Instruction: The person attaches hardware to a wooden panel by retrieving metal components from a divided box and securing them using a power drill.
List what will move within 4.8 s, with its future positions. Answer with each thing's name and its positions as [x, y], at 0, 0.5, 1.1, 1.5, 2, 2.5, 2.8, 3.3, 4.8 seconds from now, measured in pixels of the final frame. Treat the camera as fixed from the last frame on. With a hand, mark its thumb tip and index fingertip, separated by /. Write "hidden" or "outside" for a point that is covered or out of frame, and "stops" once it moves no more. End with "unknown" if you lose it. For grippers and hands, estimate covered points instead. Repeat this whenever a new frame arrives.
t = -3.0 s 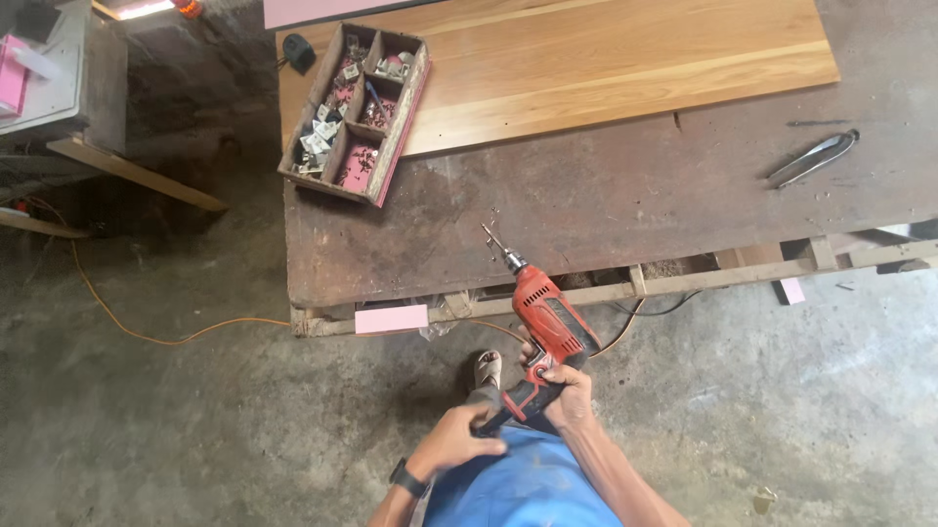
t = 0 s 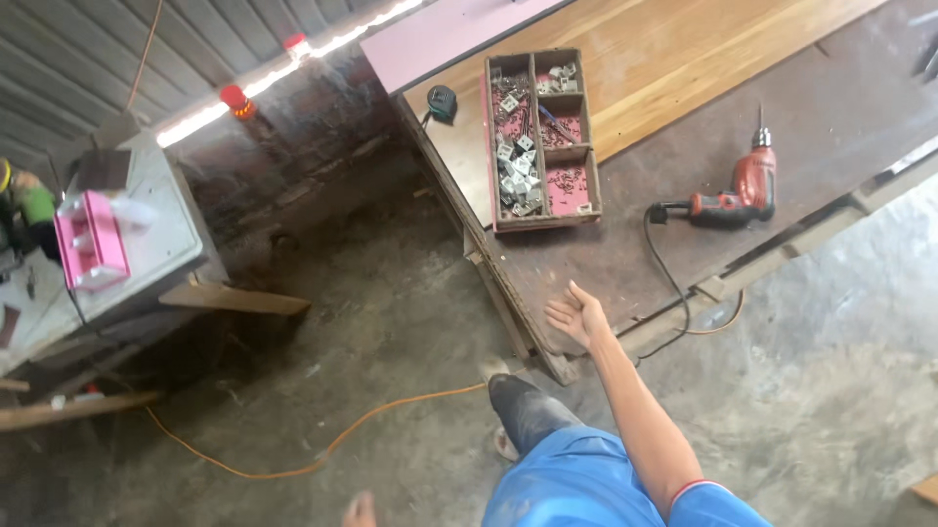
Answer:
divided wooden hardware box: [541, 141] [543, 153] [599, 160] [584, 130] stops
long pink panel: [454, 29] [454, 29] [454, 29] outside outside outside outside outside [587, 9]
small white metal bracket: [509, 104] [509, 117] [582, 117] [566, 81] stops
left hand: [364, 468]/[358, 470] [367, 275]/[370, 275] [372, 73]/[367, 95] [381, 48]/[378, 65] [374, 51]/[374, 69] [368, 46]/[372, 61] [368, 31]/[373, 46] [390, 52]/[382, 65] [458, 142]/[457, 150]
right hand: [568, 285]/[565, 294] [536, 220]/[535, 225] [560, 207]/[563, 229] [481, 97]/[505, 81] [448, 61]/[475, 76] [467, 78]/[461, 85] [479, 80]/[468, 83] [509, 101]/[499, 102] [612, 215]/[621, 225]

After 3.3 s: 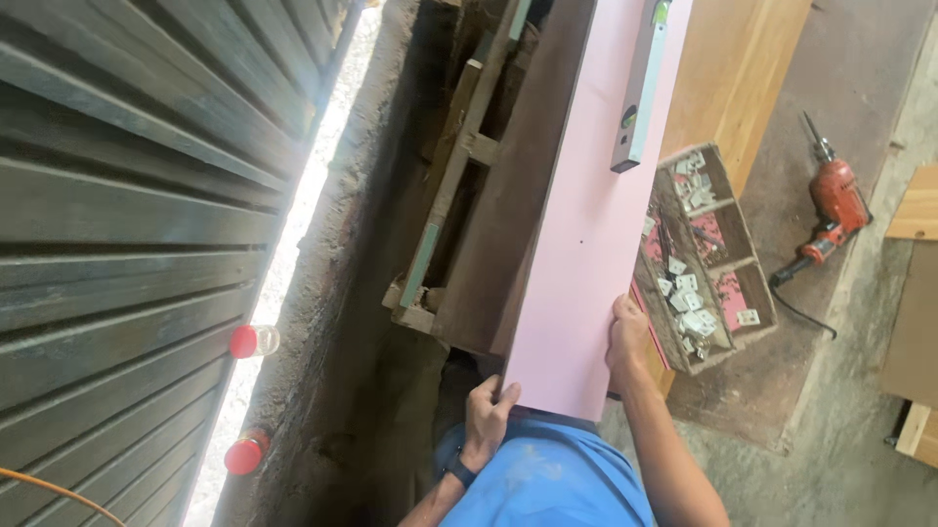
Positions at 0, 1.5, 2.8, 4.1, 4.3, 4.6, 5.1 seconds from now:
red power drill: [837, 199] [837, 199] outside [919, 456] [911, 433] [847, 395] [795, 380]
long pink panel: [598, 190] [695, 232] [783, 269] [785, 263] [791, 244] stops
silver spirit level: [651, 51] [729, 125] [804, 171] [800, 182] [821, 171] stops
left hand: [517, 384]/[516, 401] [622, 388]/[611, 383] [756, 386]/[750, 392] [755, 386]/[735, 391] [756, 394]/[743, 407] [655, 278]/[657, 264] [642, 220]/[653, 209]
right hand: [619, 296]/[606, 300] [765, 321]/[772, 321] outside/[923, 522] [916, 510]/[905, 461] [918, 486]/[885, 422] [861, 449]/[831, 397] [817, 429]/[797, 379]

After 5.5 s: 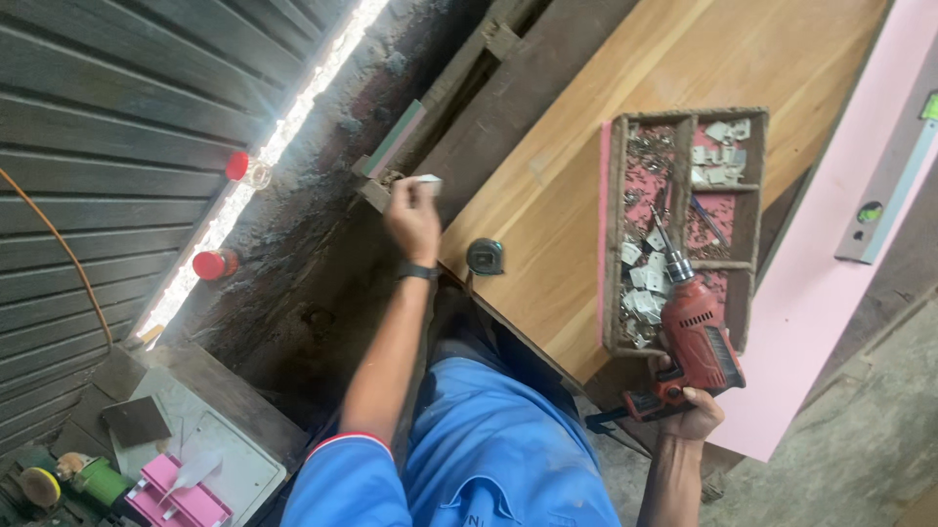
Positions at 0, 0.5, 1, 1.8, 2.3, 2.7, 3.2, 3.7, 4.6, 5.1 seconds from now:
red power drill: [698, 340] [688, 332] [671, 313] stops
small white metal bracket: [427, 184] [368, 111] [402, 92] [432, 111] [429, 114] [425, 114] [423, 117] [437, 118] [428, 109] [427, 107]
left hand: [421, 183]/[424, 187] [361, 108]/[362, 107] [391, 92]/[388, 99] [425, 128]/[405, 95] [423, 133]/[416, 112] [425, 119]/[415, 96] [435, 122]/[420, 108] [442, 125]/[424, 111] [434, 113]/[421, 110] [433, 111]/[421, 108]
right hand: [687, 393]/[701, 340] [672, 367]/[684, 335] [532, 215]/[548, 198] [439, 106]/[437, 94] [434, 110]/[445, 98] [430, 119]/[442, 104] [430, 121]/[441, 106] [522, 97]/[529, 91] [760, 296]/[767, 284] [724, 299]/[723, 297]

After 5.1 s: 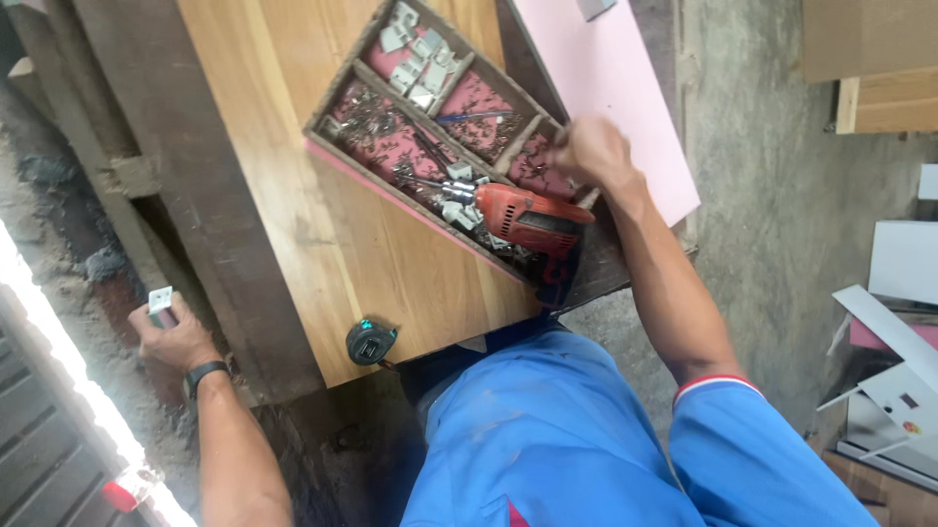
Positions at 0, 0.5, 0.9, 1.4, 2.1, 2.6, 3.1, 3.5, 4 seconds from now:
small white metal bracket: [160, 300] [159, 304] [150, 318] [160, 297] stops
right hand: [548, 164]/[545, 162] [545, 181]/[545, 164] [549, 175]/[553, 169] [566, 164]/[574, 161] [560, 174]/[566, 166] [576, 176]/[586, 171] [461, 165]/[447, 153] [408, 172]/[409, 171] [383, 178]/[382, 175]

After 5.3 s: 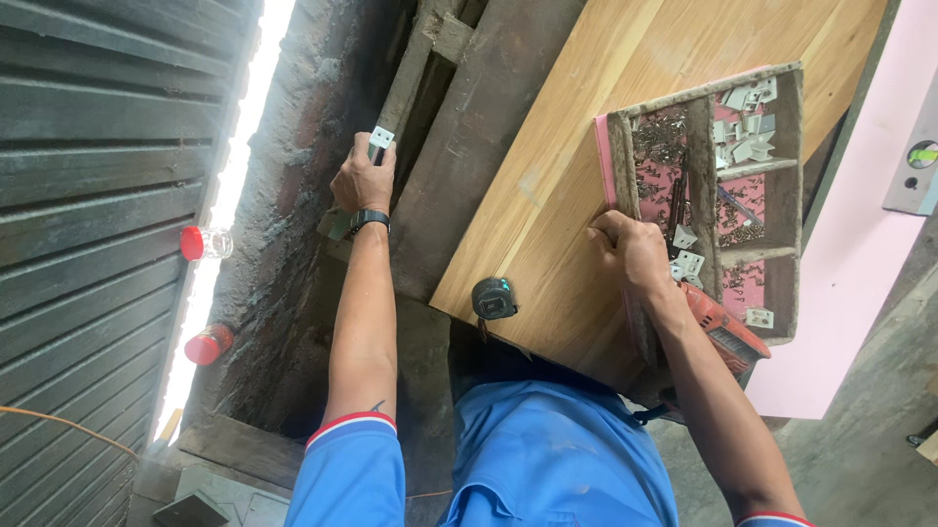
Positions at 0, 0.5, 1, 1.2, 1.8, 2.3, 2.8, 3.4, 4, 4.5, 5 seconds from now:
red power drill: [717, 331] [718, 337] [705, 331] [709, 326] [649, 205] [550, 44] [509, 7] [485, 43] [460, 60] [382, 120] [341, 129]
small screw: hidden [592, 234] [587, 234] [586, 232] [432, 215] [383, 117] [369, 90] [332, 92] hidden hidden hidden
left hand: [392, 146]/[372, 145] [389, 146]/[370, 145] [387, 144]/[368, 143] [387, 144]/[369, 143] [390, 150]/[370, 146] [392, 147]/[369, 138] [389, 147]/[365, 135] [394, 144]/[370, 140] [397, 145]/[376, 140] [400, 155]/[381, 141] [408, 167]/[382, 146]
right hand: [591, 236]/[591, 232] [636, 260]/[647, 242] [725, 369]/[740, 370] [731, 366]/[741, 347] [693, 233]/[681, 194] [567, 38]/[559, 15] outside [485, 50]/outside [450, 81]/[451, 1] [392, 138]/[344, 62] [380, 154]/[322, 96]

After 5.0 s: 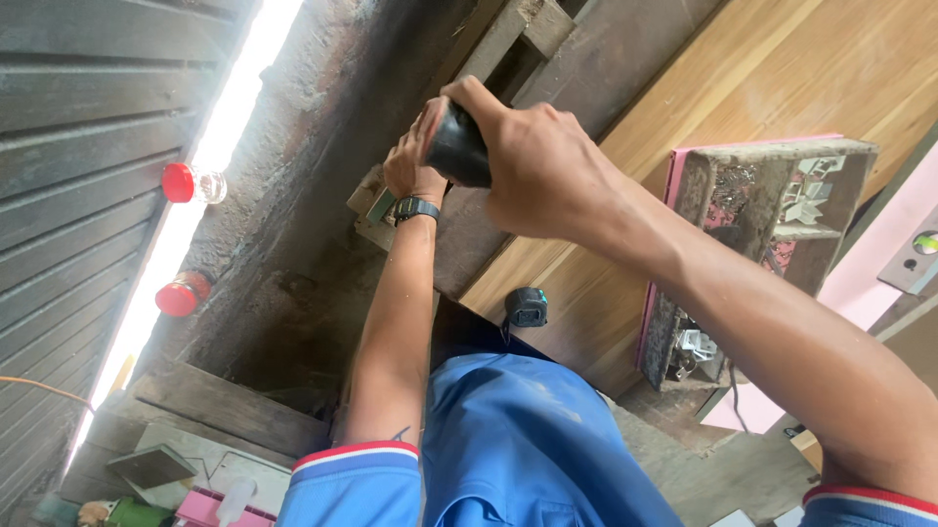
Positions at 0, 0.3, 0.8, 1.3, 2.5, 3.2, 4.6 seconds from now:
red power drill: [456, 142] [452, 148] [435, 135] [432, 127] [419, 119] [520, 135] [759, 428]
small white metal bracket: hidden hidden hidden hidden hidden [442, 120] [549, 177]
left hand: [446, 146]/[423, 119] [440, 142]/[425, 105] [441, 154]/[429, 127] [439, 192]/[426, 173] [443, 144]/[432, 145] [445, 133]/[428, 126] [714, 315]/[711, 314]
right hand: [510, 191]/[453, 108] [504, 188]/[452, 113] [471, 172]/[442, 102] [474, 173]/[439, 103] [464, 170]/[443, 94] [564, 202]/[512, 117] [722, 461]/[734, 424]

